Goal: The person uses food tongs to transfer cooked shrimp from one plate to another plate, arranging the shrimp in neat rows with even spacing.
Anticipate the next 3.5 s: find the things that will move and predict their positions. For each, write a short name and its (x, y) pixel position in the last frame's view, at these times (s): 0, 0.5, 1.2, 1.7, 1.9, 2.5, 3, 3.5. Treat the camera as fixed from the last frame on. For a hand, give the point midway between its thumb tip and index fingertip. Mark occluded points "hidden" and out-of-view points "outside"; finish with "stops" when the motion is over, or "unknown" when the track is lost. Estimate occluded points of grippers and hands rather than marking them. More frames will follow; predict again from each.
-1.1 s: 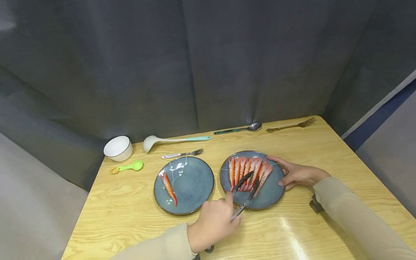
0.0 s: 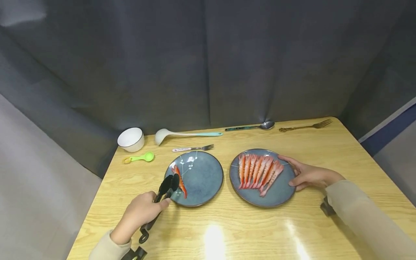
black food tongs: (160, 202) (160, 201) (170, 201) (237, 195) (250, 197) (259, 196) (258, 195) (139, 184)
cooked red shrimp: (181, 181) (181, 182) (193, 177) (258, 188) (269, 190) (277, 183) (278, 178) (278, 178)
left hand: (172, 201) (172, 196) (185, 196) (244, 200) (258, 202) (266, 204) (260, 196) (149, 184)

